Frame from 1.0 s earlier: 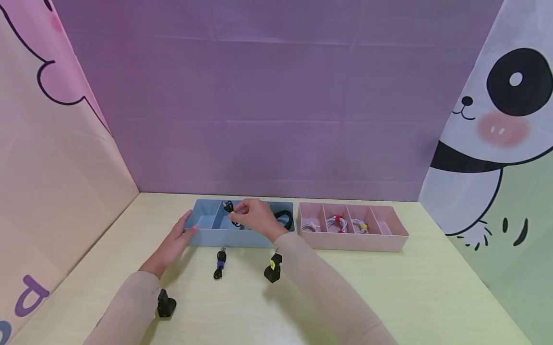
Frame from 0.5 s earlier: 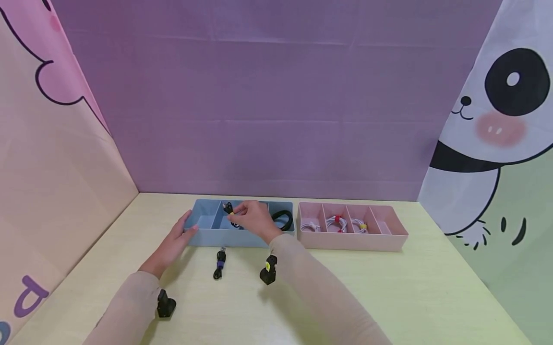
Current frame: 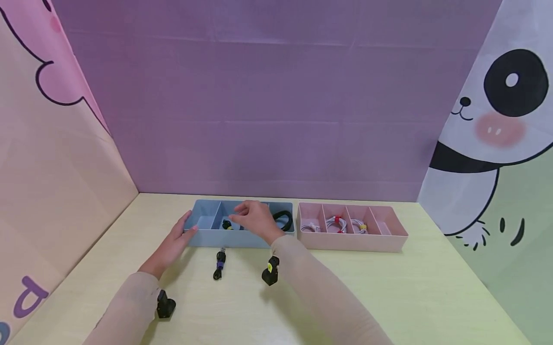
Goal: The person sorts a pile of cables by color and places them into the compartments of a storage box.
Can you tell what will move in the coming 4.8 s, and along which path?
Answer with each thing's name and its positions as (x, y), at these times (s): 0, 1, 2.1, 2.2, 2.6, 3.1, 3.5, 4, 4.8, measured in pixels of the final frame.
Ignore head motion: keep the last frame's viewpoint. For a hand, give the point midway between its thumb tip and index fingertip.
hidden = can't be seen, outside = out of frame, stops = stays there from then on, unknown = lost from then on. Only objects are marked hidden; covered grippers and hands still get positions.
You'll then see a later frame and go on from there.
right hand: (225, 214) (222, 225) (216, 245) (216, 249) (217, 258) (217, 265) stops

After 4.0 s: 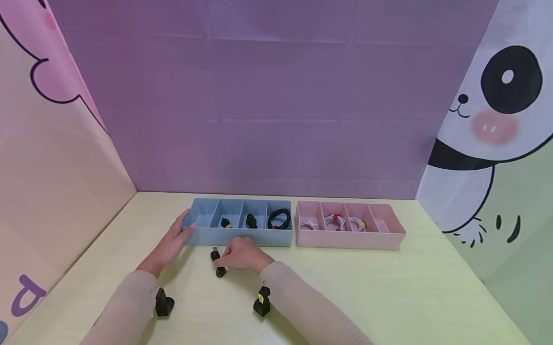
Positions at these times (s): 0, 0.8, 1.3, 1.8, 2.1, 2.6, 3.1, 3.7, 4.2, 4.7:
black cable with purple tie: (218, 263) (221, 261) (221, 261) (221, 256) (219, 252) (219, 245) (220, 234) (215, 224) (212, 220) (211, 218)
right hand: (213, 265) (217, 262) (217, 261) (216, 256) (215, 252) (214, 245) (215, 235) (210, 226) (206, 222) (207, 217)

